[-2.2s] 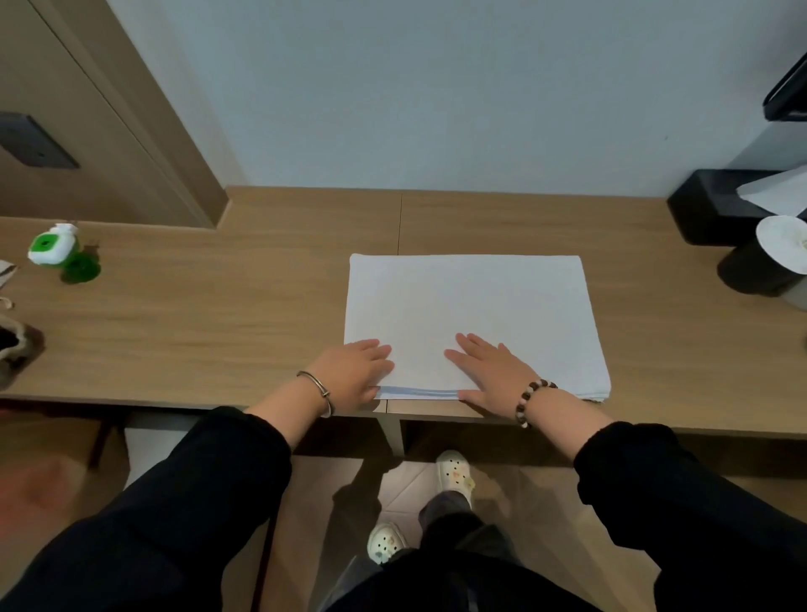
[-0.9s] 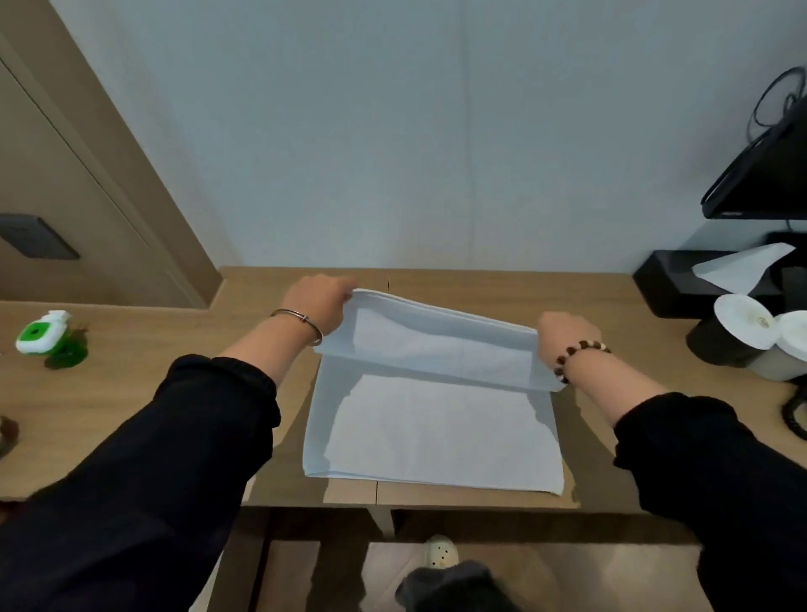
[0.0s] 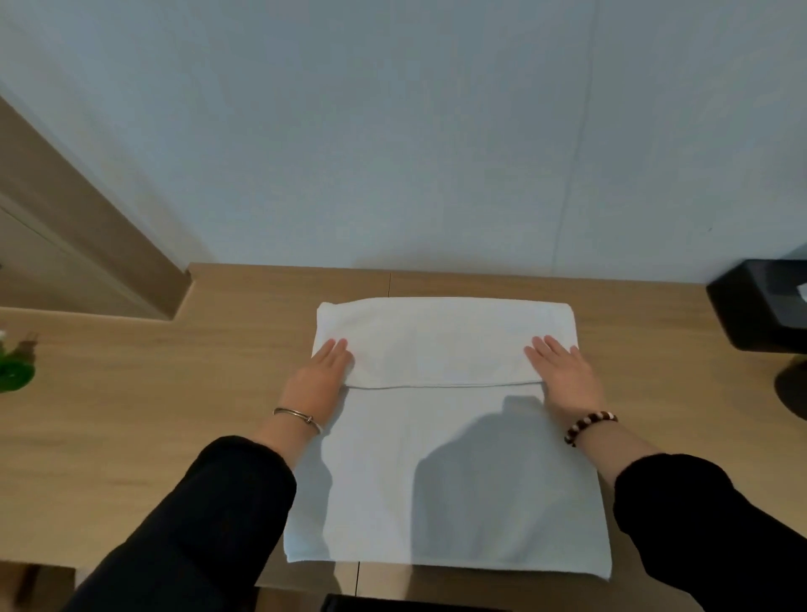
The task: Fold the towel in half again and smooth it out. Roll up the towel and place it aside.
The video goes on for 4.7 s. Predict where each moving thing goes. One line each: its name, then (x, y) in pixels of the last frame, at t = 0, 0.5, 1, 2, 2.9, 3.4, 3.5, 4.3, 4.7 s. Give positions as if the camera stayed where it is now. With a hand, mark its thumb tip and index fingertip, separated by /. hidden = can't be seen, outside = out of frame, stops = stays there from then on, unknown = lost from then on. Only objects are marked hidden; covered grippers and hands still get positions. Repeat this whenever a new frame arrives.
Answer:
white folded towel: (446, 423) (463, 459) (468, 459) (465, 459) (461, 462) stops
left hand: (335, 377)/(347, 351) (306, 369)/(314, 355) (329, 338)/(304, 328) (329, 356)/(332, 372) (348, 405)/(344, 400) (347, 398)/(347, 401) (352, 404)/(348, 406) (344, 414)/(344, 410) (348, 379)/(338, 347)
right hand: (554, 373)/(525, 337) (540, 397)/(505, 348) (518, 399)/(465, 351) (569, 341)/(583, 353) (580, 367)/(590, 403) (575, 378)/(587, 427) (571, 380)/(576, 434) (576, 383)/(571, 385) (554, 352)/(570, 330)

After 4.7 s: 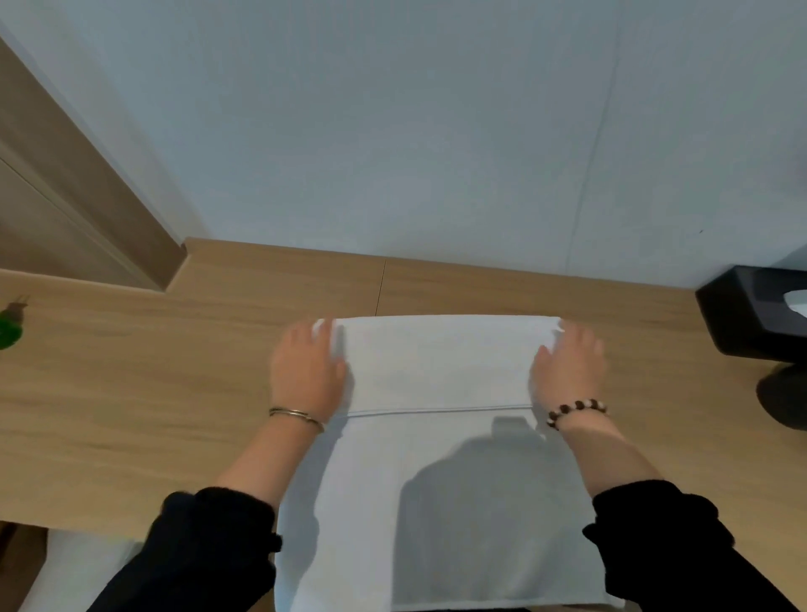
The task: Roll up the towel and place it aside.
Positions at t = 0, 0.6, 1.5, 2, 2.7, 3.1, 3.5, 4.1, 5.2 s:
white folded towel: (439, 452) (439, 451) (442, 450) (447, 446) (438, 446) (435, 446) (439, 445) (441, 337) (439, 386)
left hand: (336, 359)/(329, 327) (351, 350)/(338, 314) (303, 312)/(303, 320) (306, 312)/(299, 315) (315, 304)/(310, 298) (354, 341)/(355, 304) (357, 343)/(358, 312) (335, 266)/(332, 259) (335, 446)/(343, 420)
right hand: (543, 346)/(560, 325) (523, 342)/(539, 313) (465, 347)/(477, 303) (417, 352)/(429, 303) (415, 352)/(429, 305) (416, 350)/(430, 303) (466, 346)/(458, 308) (515, 262)/(510, 255) (499, 421)/(482, 384)

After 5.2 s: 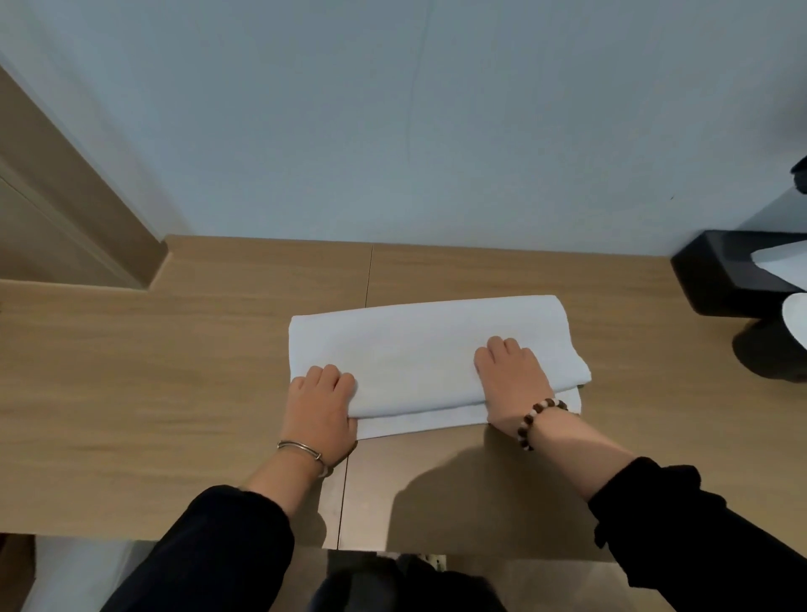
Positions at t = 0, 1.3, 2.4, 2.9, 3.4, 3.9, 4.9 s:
white folded towel: (435, 362) (435, 387) (426, 446) (422, 444) (421, 445) (421, 455) (425, 474)
left hand: (335, 429)/(342, 402) (338, 427)/(341, 403) (320, 461)/(318, 468) (316, 466)/(318, 468) (328, 480)/(346, 430) (325, 499)/(348, 459) (325, 548)/(334, 538)
right hand: (496, 392)/(477, 358) (465, 387)/(457, 362) (470, 442)/(452, 443) (439, 449)/(428, 444) (452, 452)/(433, 450) (455, 464)/(433, 442) (456, 479)/(440, 461)

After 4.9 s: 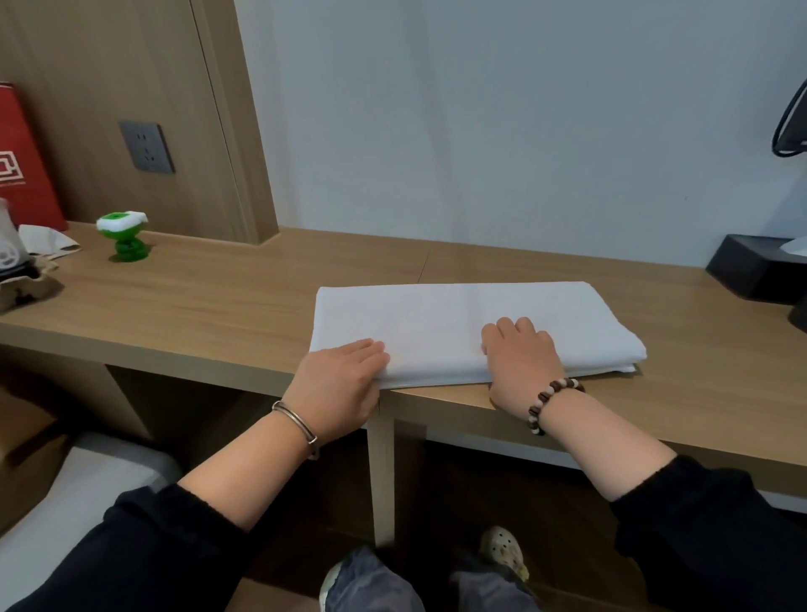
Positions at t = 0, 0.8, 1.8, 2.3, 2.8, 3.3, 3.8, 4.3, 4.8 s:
white folded towel: (469, 332) (483, 332) (498, 316) (493, 315) (487, 314) (427, 336) (431, 338) (420, 346) (422, 345)
left hand: (366, 387)/(378, 372) (310, 281)/(317, 296) (344, 321)/(338, 326) (352, 337)/(349, 338) (347, 343)/(334, 343) (405, 316)/(406, 289) (406, 318)/(408, 293) (378, 317)/(388, 292) (385, 328)/(388, 317)
right hand: (499, 366)/(484, 345) (411, 317)/(421, 289) (435, 285)/(441, 272) (404, 341)/(401, 307) (520, 333)/(466, 303) (459, 301)/(451, 293) (514, 297)/(526, 274) (452, 305)/(451, 294) (452, 320)/(451, 308)

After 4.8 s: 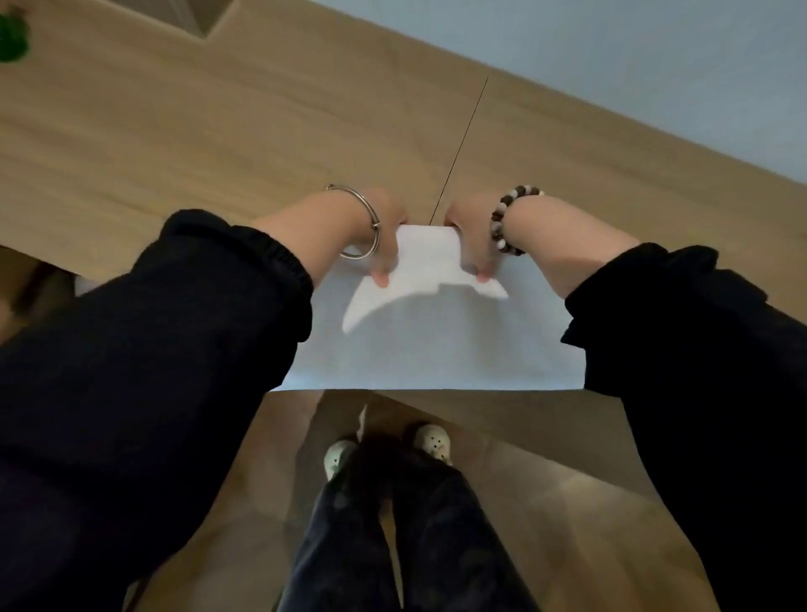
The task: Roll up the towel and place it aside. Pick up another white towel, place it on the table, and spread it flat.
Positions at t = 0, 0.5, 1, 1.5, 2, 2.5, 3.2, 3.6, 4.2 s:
white folded towel: (426, 309) (377, 325) (71, 458) outside outside outside outside outside outside
left hand: (384, 287)/(393, 250) (310, 326)/(304, 293) outside outside outside outside outside outside outside
right hand: (472, 275)/(476, 260) (406, 285)/(408, 274) (46, 429)/(42, 411) outside outside outside outside outside outside

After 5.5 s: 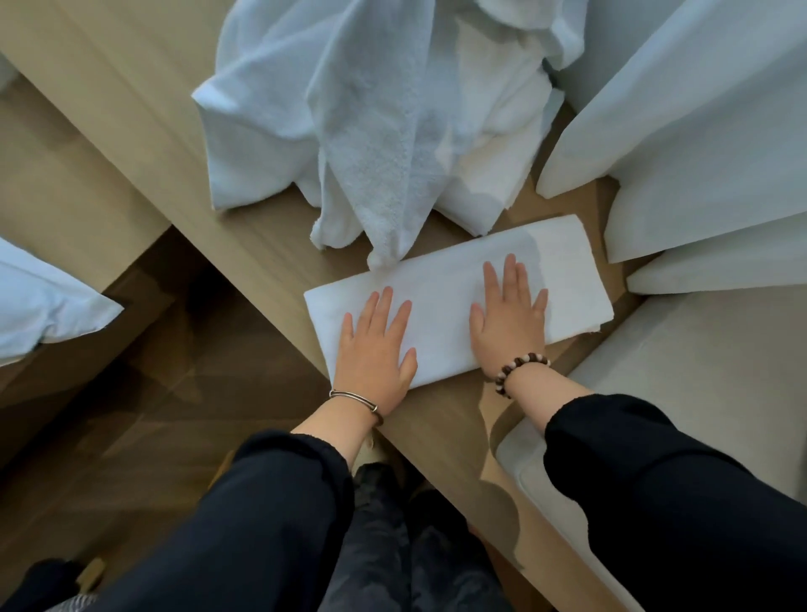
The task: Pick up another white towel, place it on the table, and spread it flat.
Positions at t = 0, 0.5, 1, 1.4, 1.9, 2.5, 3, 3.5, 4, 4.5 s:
white crumpled towel: (385, 126) (385, 126) (385, 126) (433, 127) (426, 148) (423, 136) (438, 88) (498, 69) (544, 50) (574, 21)
large white rumpled towel: (277, 82) (277, 82) (277, 82) outside outside outside outside stops
left hand: (412, 345)/(406, 295) (341, 184)/(360, 143) outside outside (383, 2)/outside outside outside outside outside outside
right hand: (478, 300)/(492, 259) (468, 161)/(488, 115) outside outside outside outside (376, 14)/outside outside outside outside

